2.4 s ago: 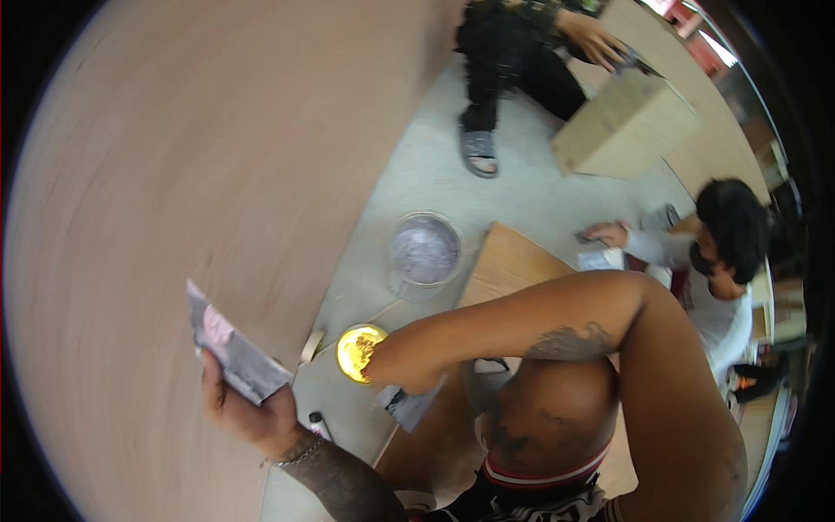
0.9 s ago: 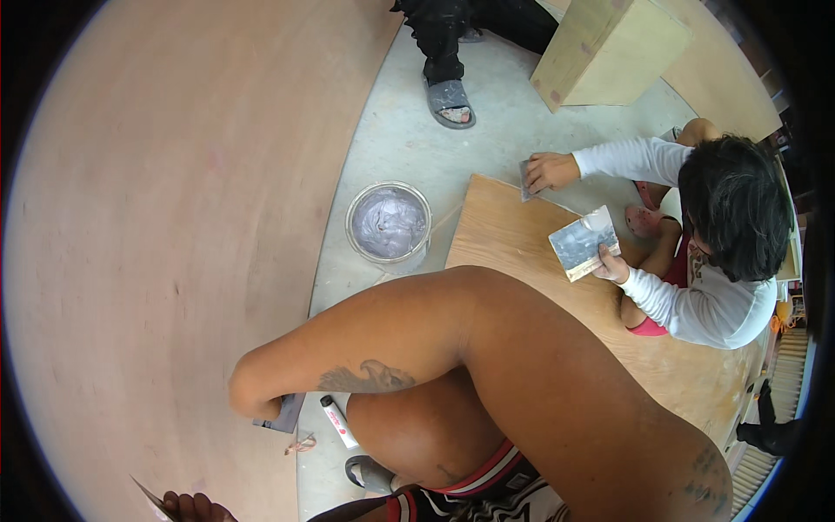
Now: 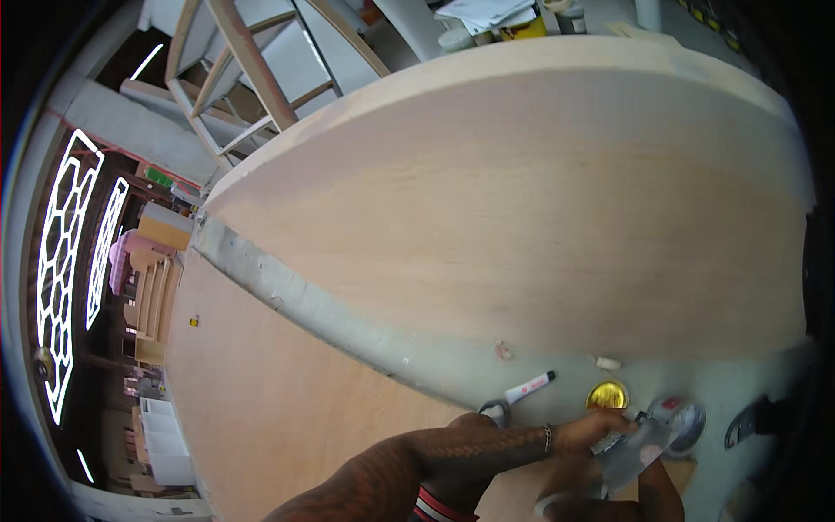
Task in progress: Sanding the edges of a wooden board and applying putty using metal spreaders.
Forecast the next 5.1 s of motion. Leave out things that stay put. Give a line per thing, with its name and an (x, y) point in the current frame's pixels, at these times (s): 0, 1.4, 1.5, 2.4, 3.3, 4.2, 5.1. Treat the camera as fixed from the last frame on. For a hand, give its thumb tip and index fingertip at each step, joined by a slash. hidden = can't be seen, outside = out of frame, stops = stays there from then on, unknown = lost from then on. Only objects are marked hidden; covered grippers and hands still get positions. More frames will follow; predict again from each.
metal spreader with putty blob: (635, 448) (255, 500) (234, 462) (168, 255) (268, 93) (422, 6) hidden
metal spreader: hidden hidden hidden (245, 373) (142, 150) (257, 104) hidden
left hand: (632, 425)/(643, 427) (245, 479)/(256, 482) (226, 440)/(237, 443) (162, 245)/(174, 240) (271, 79)/(283, 81) outside unknown
right hand: (611, 430)/(611, 419) outside outside (239, 385)/(253, 375) (127, 163)/(128, 158) (212, 117)/(240, 144) unknown

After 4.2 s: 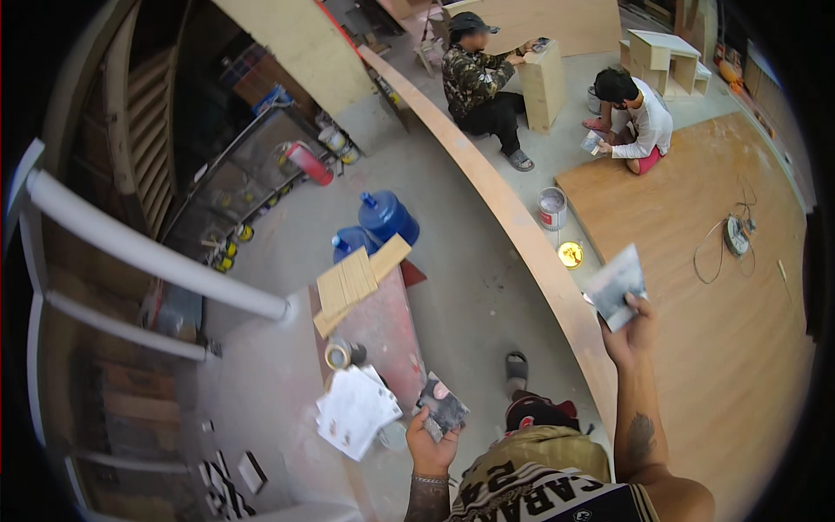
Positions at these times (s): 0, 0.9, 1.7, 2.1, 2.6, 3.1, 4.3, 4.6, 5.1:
metal spreader with putty blob: (441, 405) (387, 166) (432, 113) (439, 105) (460, 91) (460, 98) (455, 86) (447, 88) (455, 101)
metal spreader: (616, 287) (547, 159) (497, 175) (524, 177) (549, 153) (551, 153) (466, 102) (452, 114) (472, 127)
left hand: (422, 410)/(429, 395) (374, 165)/(381, 161) (429, 108)/(432, 112) (436, 105)/(439, 104) (459, 88)/(461, 93) (459, 94)/(463, 96) (458, 78)/(469, 85) (452, 80)/(461, 87) (457, 92)/(465, 95)
right hand: (629, 297)/(624, 274) (545, 162)/(535, 174) (479, 171)/(474, 185) (505, 178)/(503, 191) (535, 152)/(547, 165) (533, 159)/(541, 163) (454, 115)/(457, 94) (442, 122)/(445, 106) (461, 128)/(467, 117)

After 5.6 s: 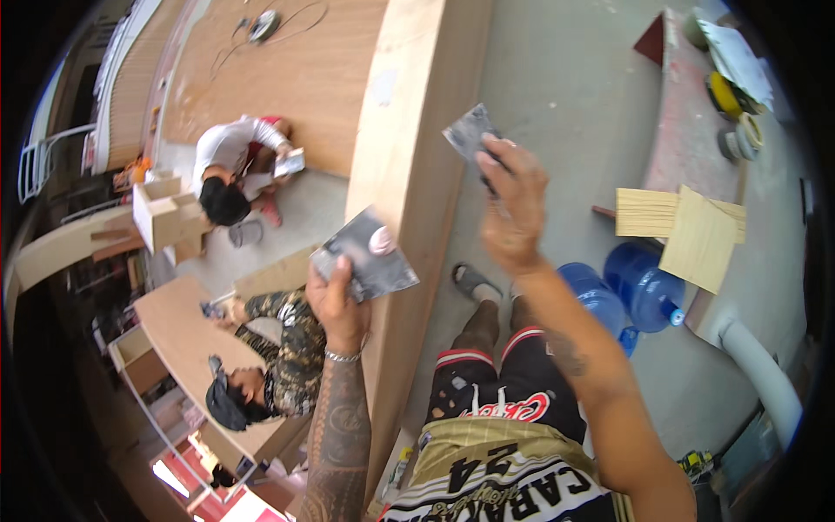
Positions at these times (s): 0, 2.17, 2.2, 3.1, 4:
metal spreader with putty blob: (367, 257) (291, 296) (291, 296) (292, 286) (289, 288)
metal spreader: (475, 141) (390, 112) (387, 119) hidden (378, 175)
left hand: (340, 261)/(337, 244) (266, 283)/(278, 277) (268, 284)/(278, 277) (273, 275)/(283, 268) (270, 272)/(283, 270)
right hand: (478, 194)/(474, 157) (407, 121)/(391, 103) (405, 127)/(389, 109) (415, 103)/(390, 89) (385, 195)/(371, 175)

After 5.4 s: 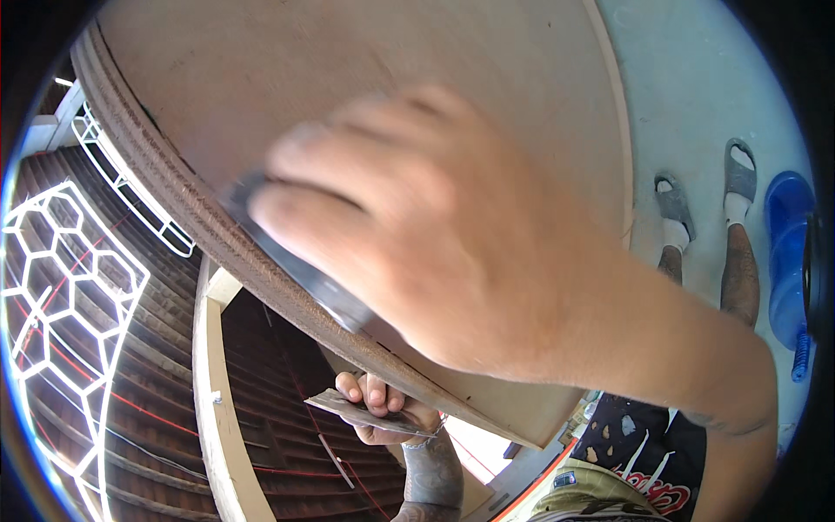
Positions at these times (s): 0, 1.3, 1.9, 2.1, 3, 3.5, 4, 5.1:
metal spreader with putty blob: (361, 414) (448, 331) (385, 425) (370, 455) (339, 480) (373, 488) (297, 470) (305, 327)
metal spreader: (300, 254) (723, 501) (317, 508) (319, 502) outside outside outside hidden
left hand: (339, 402)/(352, 395) (426, 338)/(434, 310) (363, 409)/(363, 391) (355, 435)/(353, 437) (337, 482)/(328, 461) (349, 470)/(352, 473) (298, 473)/(284, 436) (285, 351)/(306, 315)

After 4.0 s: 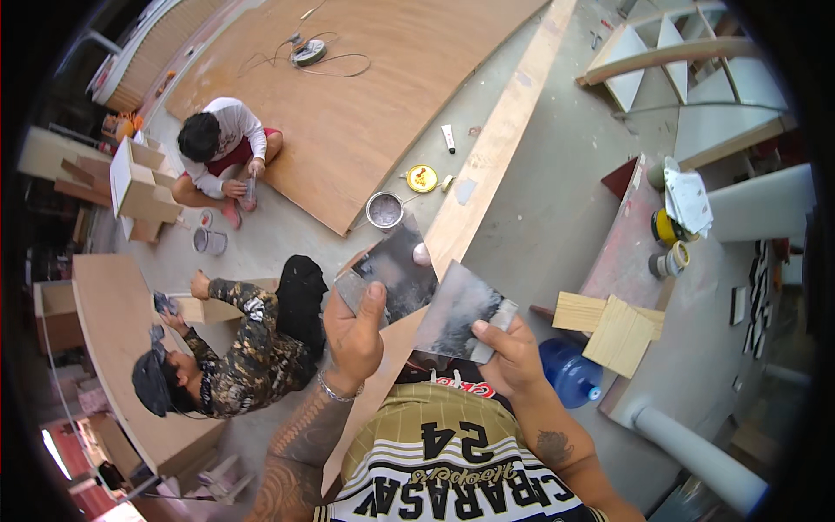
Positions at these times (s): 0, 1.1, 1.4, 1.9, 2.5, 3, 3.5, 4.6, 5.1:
metal spreader with putty blob: (389, 274) (318, 229) (320, 229) (349, 219) (323, 232) (327, 237) (332, 237) (367, 205) (345, 227)
metal spreader: (463, 315) (515, 139) (520, 110) (497, 97) (463, 154) (519, 100) (506, 76) (450, 180) (431, 250)
left hand: (372, 284)/(370, 254) (311, 225)/(317, 225) (317, 223)/(318, 220) (342, 219)/(352, 209) (315, 223)/(324, 219) (320, 228)/(325, 222) (324, 229)/(331, 224) (367, 187)/(353, 191) (334, 207)/(339, 200)
right hand: (479, 329)/(468, 298) (517, 153)/(514, 137) (506, 123)/(503, 109) (489, 118)/(480, 107) (463, 167)/(465, 153) (499, 119)/(500, 107) (496, 92)/(494, 85) (465, 190)/(456, 175) (441, 267)/(431, 246)

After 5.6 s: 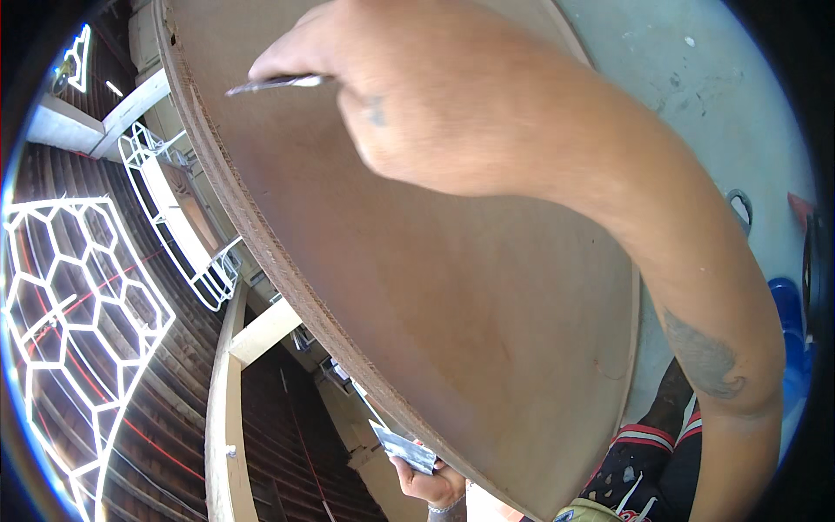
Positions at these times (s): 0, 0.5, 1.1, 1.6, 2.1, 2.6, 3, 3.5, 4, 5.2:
metal spreader with putty blob: (404, 448) (406, 452) (404, 452) (405, 454) (394, 451) (428, 420) (468, 408) (482, 502) (450, 510) (475, 509)
metal spreader: (280, 84) (267, 192) (230, 104) (336, 288) (455, 403) (560, 450) (681, 515) outside outside outside
left hand: (385, 457)/(407, 435) (388, 455)/(404, 438) (390, 457)/(401, 430) (390, 457)/(406, 444) (385, 458)/(403, 443) (406, 437)/(412, 421) (444, 419)/(458, 398) (464, 490)/(469, 487) (444, 507)/(444, 498) (466, 503)/(468, 498)
right hand: (367, 90)/(297, 91) (316, 181)/(290, 165) (299, 210)/(279, 186) (363, 290)/(359, 261) (463, 436)/(442, 407) (582, 455)/(543, 455) (686, 516)/(673, 517) outside outside outside

